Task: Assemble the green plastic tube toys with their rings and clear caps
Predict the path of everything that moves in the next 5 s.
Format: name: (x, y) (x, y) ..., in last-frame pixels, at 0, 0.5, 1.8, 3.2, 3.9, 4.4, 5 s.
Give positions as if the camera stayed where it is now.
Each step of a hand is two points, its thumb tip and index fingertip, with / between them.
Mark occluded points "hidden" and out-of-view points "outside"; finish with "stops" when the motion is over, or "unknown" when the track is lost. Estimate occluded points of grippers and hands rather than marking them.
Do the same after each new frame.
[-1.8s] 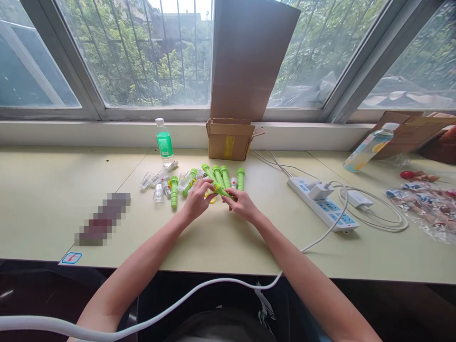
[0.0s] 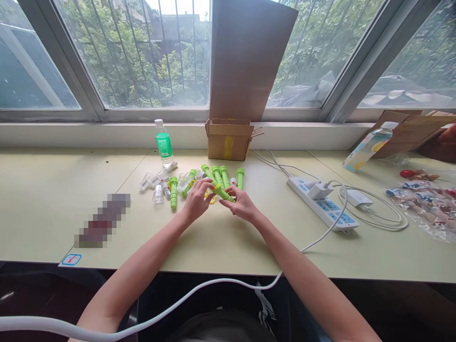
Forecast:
green plastic tube handle: (224, 194) (224, 194) (223, 193) (226, 187) stops
left hand: (214, 194)/(214, 190) (215, 194)/(215, 191) (215, 195)/(214, 193) (213, 192)/(213, 192) (204, 180)/(208, 184) (210, 186)/(211, 189) (169, 194)/(174, 178)
right hand: (220, 201)/(224, 197) (221, 200)/(223, 198) (222, 199)/(222, 202) (227, 191)/(225, 194) stops

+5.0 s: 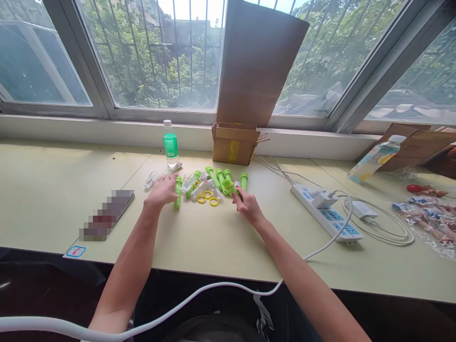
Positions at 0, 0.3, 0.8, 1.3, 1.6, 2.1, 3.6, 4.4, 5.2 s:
green plastic tube handle: (232, 188) (231, 188) (231, 189) (229, 191) (226, 193) (226, 196) (228, 197) (232, 190) (229, 193)
small white light insert: hidden hidden (164, 176) (190, 171) (213, 184) (211, 186) (214, 186) (222, 178) (216, 181)
left hand: (173, 194)/(178, 178) (169, 194)/(175, 179) (169, 190)/(173, 179) (198, 176)/(192, 166) (207, 180)/(213, 180) (205, 180)/(211, 185) (215, 188)/(213, 180) (192, 185)/(191, 177) (191, 171)/(193, 178)
right hand: (233, 194)/(231, 195) (233, 195)/(231, 195) (233, 195)/(231, 194) (230, 198)/(229, 196) (227, 200)/(226, 195) (227, 203)/(225, 195) (225, 203)/(228, 201) (231, 196)/(231, 196) (229, 198)/(227, 194)

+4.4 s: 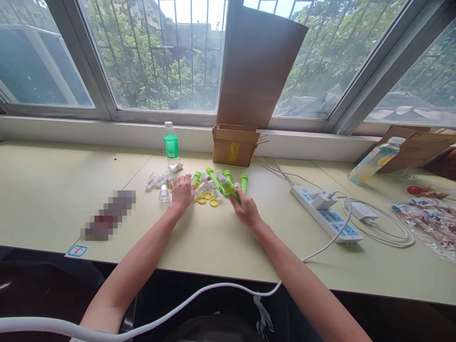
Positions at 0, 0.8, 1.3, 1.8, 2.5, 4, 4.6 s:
green plastic tube handle: (232, 191) (230, 194) (226, 197) stops
small white light insert: (222, 179) (217, 182) (211, 189) (212, 192) (213, 192) stops
clear plastic cap: (187, 181) (194, 179) (201, 186) (204, 189) (204, 187) stops
left hand: (192, 186)/(191, 177) (192, 172)/(194, 179) (200, 176)/(200, 181) (214, 189)/(211, 187) (213, 189)/(209, 183) (213, 188)/(209, 180) (209, 183)/(207, 183)
right hand: (231, 197)/(231, 196) (229, 199)/(228, 195) (226, 204)/(223, 196) (227, 206)/(228, 201) (227, 206)/(228, 199) (227, 205)/(227, 201) (227, 202)/(229, 196)

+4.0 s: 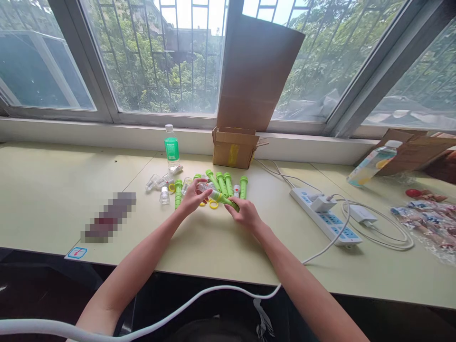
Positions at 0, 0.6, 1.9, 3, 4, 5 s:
left hand: (213, 190)/(208, 182) (209, 185)/(207, 185) (205, 182)/(203, 182) (207, 184)/(205, 183) (211, 187)/(209, 186) (210, 187)/(208, 185)
right hand: (227, 207)/(226, 203) (227, 205)/(229, 198) (197, 230)/(190, 218) (163, 263)/(160, 260) (160, 265)/(161, 263) (163, 261)/(161, 260)

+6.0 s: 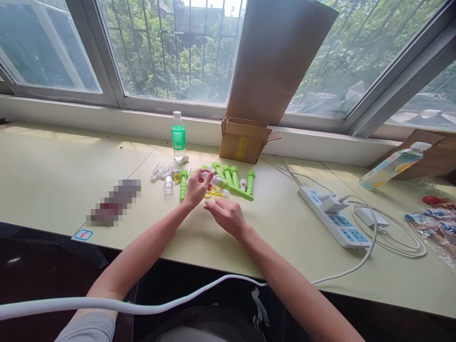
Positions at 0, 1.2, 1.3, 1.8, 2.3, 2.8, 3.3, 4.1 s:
green plastic tube handle: (237, 191) (220, 193) (220, 194) (221, 198) (226, 191) (221, 196) (225, 203) (221, 194)
small white light insert: (218, 181) (207, 187) (207, 187) (209, 190) (210, 188) (208, 190) (211, 195) (208, 189)
clear plastic cap: (209, 178) (200, 183) (201, 183) (202, 185) (203, 186) (201, 185) (205, 190) (202, 186)
left hand: (214, 175)/(211, 174) (203, 171)/(198, 184) (203, 171)/(197, 184) (208, 173)/(201, 186) (206, 170)/(203, 186) (204, 171)/(196, 187) (208, 175)/(202, 190) (205, 172)/(201, 189)
right hand: (209, 208)/(208, 206) (222, 201)/(221, 191) (222, 201)/(220, 193) (223, 201)/(223, 209) (233, 196)/(226, 188) (222, 202)/(221, 194) (225, 203)/(226, 214) (225, 203)/(223, 192)

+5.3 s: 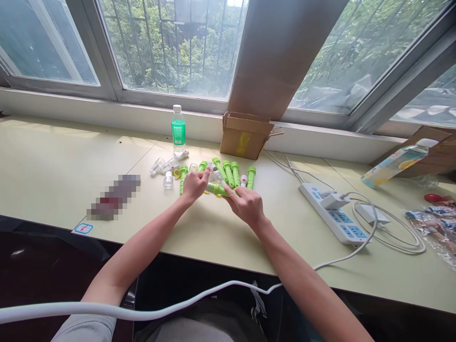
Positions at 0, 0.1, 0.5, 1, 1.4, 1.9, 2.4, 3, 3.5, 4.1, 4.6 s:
green plastic tube handle: (222, 191) (221, 192) (221, 194) (223, 202) (221, 196) (222, 190) (222, 193) (223, 192) (227, 186) (228, 183) (222, 188)
clear plastic cap: (204, 184) (204, 184) (205, 187) (207, 191) (205, 187) (206, 186) (205, 186) (207, 185) (207, 175) (208, 172) (204, 176)
left hand: (211, 170)/(204, 187) (210, 169)/(201, 187) (209, 171)/(203, 187) (212, 180)/(201, 190) (211, 177)/(203, 185) (214, 174)/(205, 186) (212, 175)/(204, 189) (213, 175)/(206, 186) (210, 172)/(207, 170) (211, 171)/(208, 178) (210, 169)/(206, 179)
right hand: (227, 197)/(224, 187) (223, 199)/(223, 188) (222, 200)/(219, 196) (224, 201)/(223, 210) (219, 201)/(215, 195) (226, 195)/(226, 187) (222, 200)/(222, 191) (225, 199)/(224, 190) (229, 193)/(230, 186) (234, 190)/(233, 184) (225, 196)/(227, 187)

